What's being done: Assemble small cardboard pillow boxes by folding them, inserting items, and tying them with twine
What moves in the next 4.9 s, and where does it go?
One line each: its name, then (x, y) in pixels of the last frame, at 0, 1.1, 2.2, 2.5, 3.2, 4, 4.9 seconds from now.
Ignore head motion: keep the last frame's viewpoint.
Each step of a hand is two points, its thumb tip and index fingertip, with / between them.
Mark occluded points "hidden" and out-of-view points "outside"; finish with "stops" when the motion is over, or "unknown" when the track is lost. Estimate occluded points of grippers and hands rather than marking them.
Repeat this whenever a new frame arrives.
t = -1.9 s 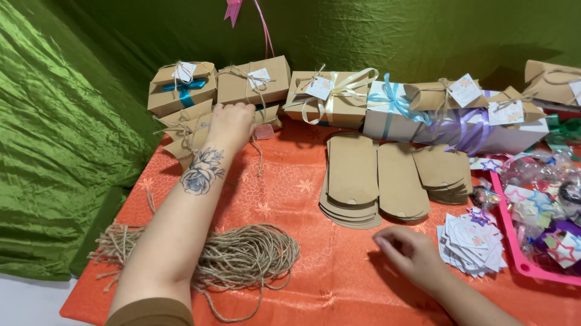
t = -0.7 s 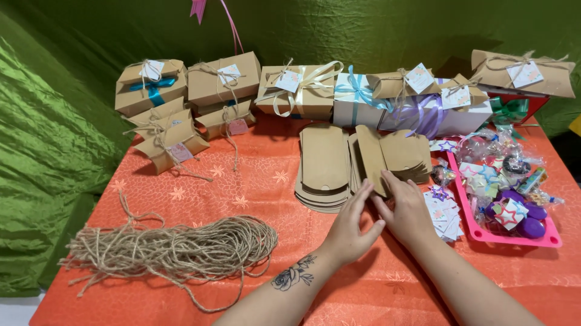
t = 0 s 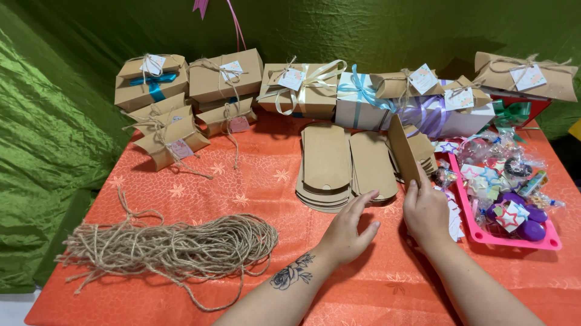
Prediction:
kraft cardboard pillow box: (404, 152) (327, 195) (340, 187) (342, 189) (342, 192) stops
left hand: (377, 224)/(377, 189) (325, 204)/(338, 169) (350, 211)/(339, 169) (367, 202)/(337, 170) (368, 206)/(341, 171) (358, 211)/(345, 172) (356, 213)/(347, 173)
right hand: (411, 184)/(413, 162) (339, 241)/(352, 191) (348, 232)/(346, 203) (393, 203)/(393, 187) (381, 201)/(385, 181) (373, 202)/(376, 191) (378, 202)/(375, 197)

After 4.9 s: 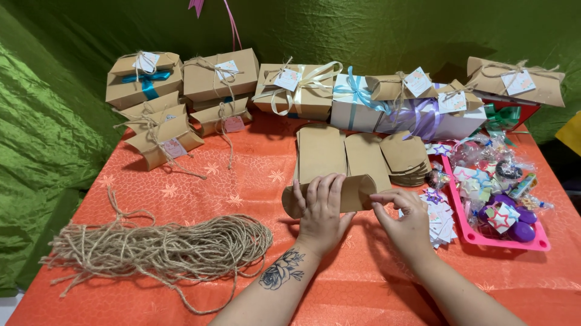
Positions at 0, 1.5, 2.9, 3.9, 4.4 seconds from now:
kraft cardboard pillow box: (334, 195) (357, 201) (358, 205) (357, 209) (361, 207)
left hand: (352, 215)/(343, 175) (348, 233)/(343, 174) (358, 222)/(358, 189) (363, 230)/(361, 189) (353, 224)/(369, 197)
right hand: (373, 204)/(370, 199) (346, 234)/(364, 188) (346, 239)/(382, 201) (347, 241)/(365, 204) (351, 237)/(363, 209)

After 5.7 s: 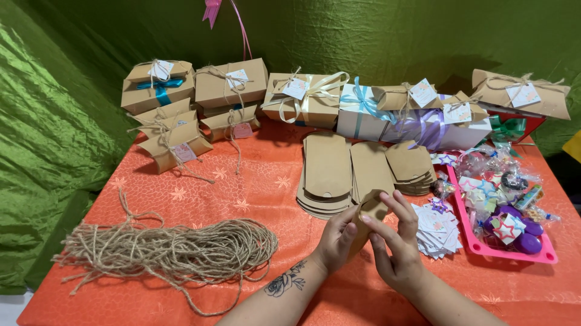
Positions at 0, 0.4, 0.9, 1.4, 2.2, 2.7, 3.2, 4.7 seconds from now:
left hand: (353, 225)/(378, 203) (351, 225)/(379, 212) (350, 223)/(377, 214) (349, 224)/(376, 212) (349, 227)/(377, 211) (349, 228)/(378, 209) (347, 226)/(374, 221) (351, 231)/(377, 216)
right hand: (378, 233)/(366, 219) (374, 232)/(368, 222) (371, 231)/(377, 218) (371, 230)/(384, 199) (373, 236)/(364, 224) (374, 235)/(367, 226) (371, 234)/(383, 216) (375, 237)/(370, 227)

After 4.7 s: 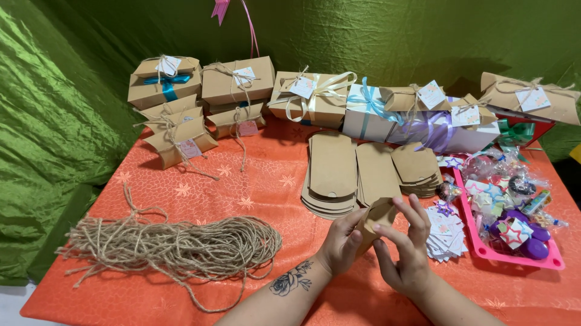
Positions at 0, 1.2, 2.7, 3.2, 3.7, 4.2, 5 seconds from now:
kraft cardboard pillow box: (374, 225) (376, 224) (386, 234) (388, 239) (391, 243) (384, 239) (412, 212)
left hand: (358, 232)/(383, 218) (359, 234)/(381, 226) (386, 254)/(375, 231) (392, 259)/(394, 223) (393, 266)/(393, 235) (389, 259)/(394, 227) (393, 259)/(394, 212)
right hand: (381, 238)/(376, 228) (377, 239)/(372, 227) (408, 238)/(399, 222) (406, 244)/(399, 225) (408, 235)/(406, 230) (406, 241)/(391, 227) (440, 194)/(441, 189)

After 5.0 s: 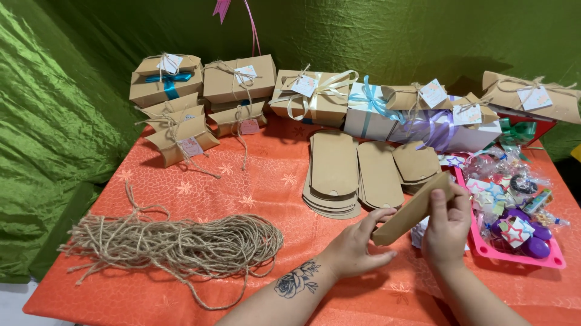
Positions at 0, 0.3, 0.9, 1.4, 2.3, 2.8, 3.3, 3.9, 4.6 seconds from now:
kraft cardboard pillow box: (413, 210) (410, 215) (369, 204) (371, 209) stops
left hand: (394, 257)/(394, 211) (400, 254)/(401, 218) (378, 230)/(359, 188) (382, 236)/(365, 193) stops
right hand: (441, 192)/(442, 188) (432, 189)/(418, 190) (379, 215)/(386, 241) (381, 214)/(392, 239) (475, 191)/(475, 178) (475, 193)/(485, 185) (555, 176)/(549, 163) (560, 169)/(541, 162) (513, 178)/(528, 174)

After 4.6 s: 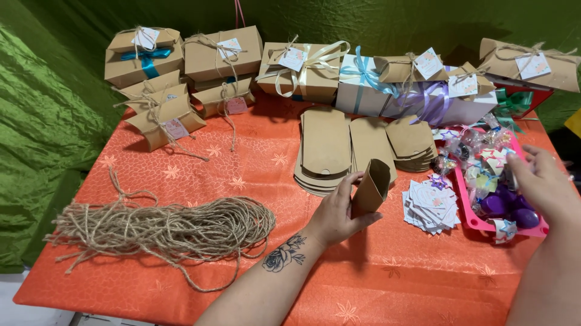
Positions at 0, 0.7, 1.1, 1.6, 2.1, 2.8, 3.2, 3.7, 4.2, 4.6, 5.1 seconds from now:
kraft cardboard pillow box: (369, 189) (370, 189) (369, 189) (371, 190) (374, 193) (374, 196) (375, 196) (374, 192) (378, 223) (384, 228) (385, 223)
miniature corn flakes box: (526, 172) (526, 172) (526, 172) (505, 167) (460, 153) (395, 181) (381, 186) hidden hidden hidden hidden
left hand: (379, 217)/(363, 174) (379, 217)/(364, 175) (378, 216)/(362, 175) (379, 217)/(363, 174) (380, 222)/(366, 178) (383, 225)/(369, 179) (383, 225)/(369, 181) (383, 219)/(357, 177) (355, 226)/(376, 201) (367, 227)/(388, 202) (373, 218)/(384, 201)

